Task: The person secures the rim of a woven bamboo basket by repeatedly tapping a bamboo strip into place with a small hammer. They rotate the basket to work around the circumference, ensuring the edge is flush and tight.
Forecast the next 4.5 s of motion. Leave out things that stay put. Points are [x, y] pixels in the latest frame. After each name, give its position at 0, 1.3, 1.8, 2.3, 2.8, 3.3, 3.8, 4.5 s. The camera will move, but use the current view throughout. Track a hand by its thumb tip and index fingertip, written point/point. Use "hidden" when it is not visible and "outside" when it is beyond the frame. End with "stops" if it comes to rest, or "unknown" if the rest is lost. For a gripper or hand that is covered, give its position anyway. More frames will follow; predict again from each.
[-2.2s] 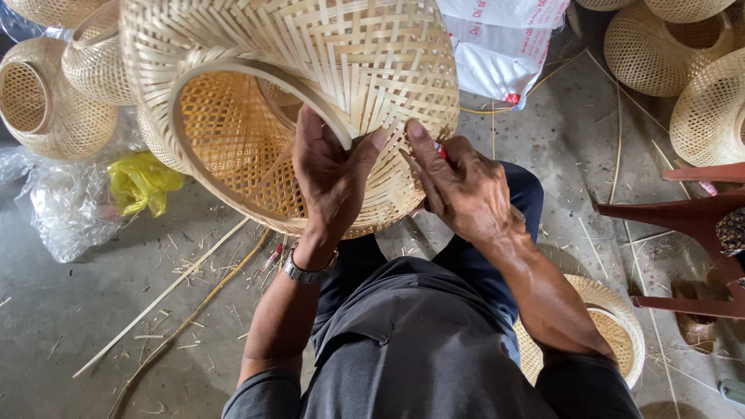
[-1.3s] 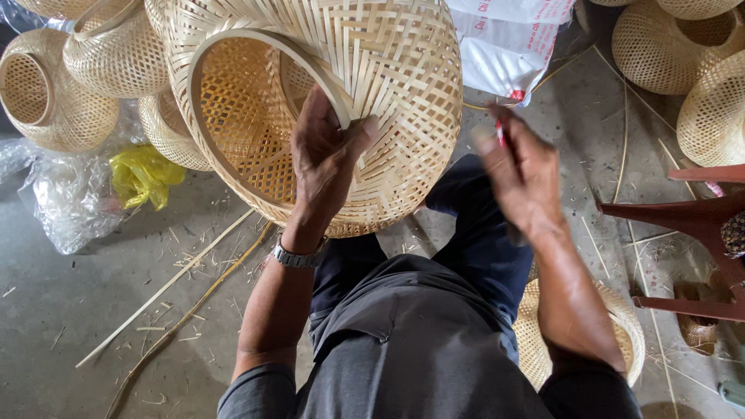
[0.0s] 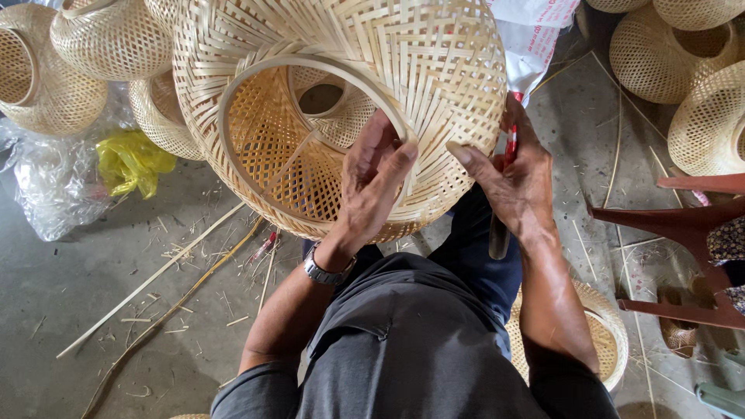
woven bamboo basket: [340, 105] [320, 93] [321, 91] [358, 95] [365, 98] [331, 83] [326, 94] [320, 100]
knife with red band: [506, 175] [457, 225] [460, 221] [530, 160] [535, 172] [498, 197] [472, 218] [481, 239]
left hand: [411, 148]/[413, 114] [419, 159]/[410, 138] [422, 159]/[410, 138] [422, 160]/[408, 122] [412, 117]/[409, 114] [412, 129]/[420, 90] [421, 160]/[405, 96] [407, 155]/[397, 99]
right hand: [453, 150]/[502, 90] [424, 223]/[441, 145] [426, 221]/[437, 146] [478, 150]/[517, 70] [493, 156]/[534, 89] [459, 182]/[497, 121] [437, 199]/[474, 147] [490, 196]/[477, 187]

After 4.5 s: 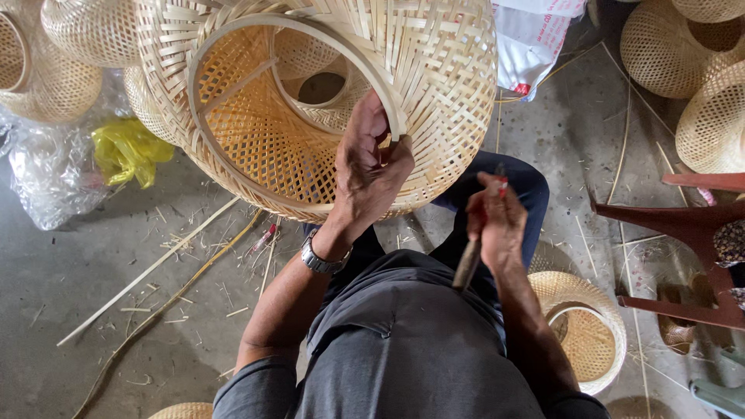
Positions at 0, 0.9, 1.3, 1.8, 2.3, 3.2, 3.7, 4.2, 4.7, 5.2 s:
woven bamboo basket: [317, 84] [314, 85] [310, 82] [302, 83] [300, 83] [315, 78] [313, 79] [317, 81] [317, 81] [306, 84]
knife with red band: [481, 230] [494, 173] [473, 211] [459, 192] [457, 197] [466, 177] [489, 168] [491, 171] [494, 172] [498, 171]
left hand: [406, 142]/[397, 83] [407, 130]/[398, 81] [411, 126]/[412, 92] [410, 131]/[408, 93] [404, 126]/[403, 91] [415, 136]/[405, 103] [417, 137]/[405, 103] [417, 138]/[406, 99] [421, 144]/[408, 99] [413, 138]/[405, 106]
right hand: [491, 187]/[477, 178] [485, 158]/[484, 145] [453, 177]/[444, 175] [445, 168]/[444, 169] [443, 165]/[443, 162] [443, 171]/[457, 146] [458, 163]/[459, 132] [453, 165]/[454, 131] [449, 173]/[452, 144] [453, 163]/[451, 133]

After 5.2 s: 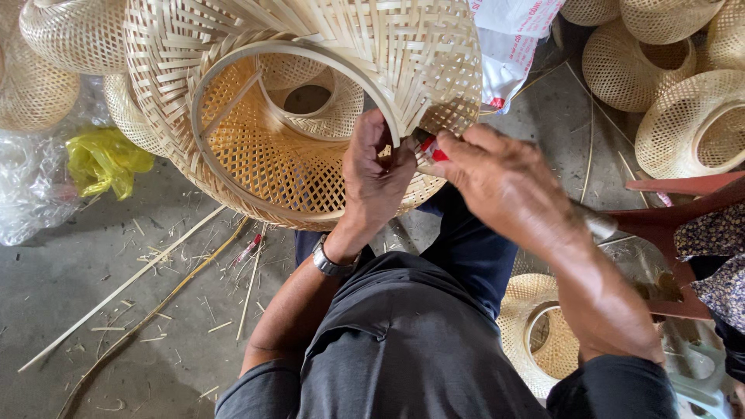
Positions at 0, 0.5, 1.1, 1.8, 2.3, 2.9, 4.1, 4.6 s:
woven bamboo basket: [304, 91] [292, 87] [325, 92] [340, 99] [337, 101] [330, 100] [329, 98] [322, 97]
knife with red band: [489, 175] [493, 173] [493, 173] [488, 176] [487, 176] [491, 225] [480, 206] [484, 201]
left hand: [408, 143]/[400, 112] [376, 119]/[368, 108] [298, 65]/[326, 50] [384, 57]/[395, 52] [420, 172]/[403, 135] [428, 169]/[417, 136] [432, 184]/[424, 147] [432, 182]/[419, 153]
right hand: [447, 167]/[443, 139] [453, 155]/[479, 122] [448, 167]/[482, 96] [450, 158]/[491, 100] [448, 160]/[489, 102] [517, 173]/[481, 167] [460, 194]/[472, 169] [462, 192]/[475, 167]

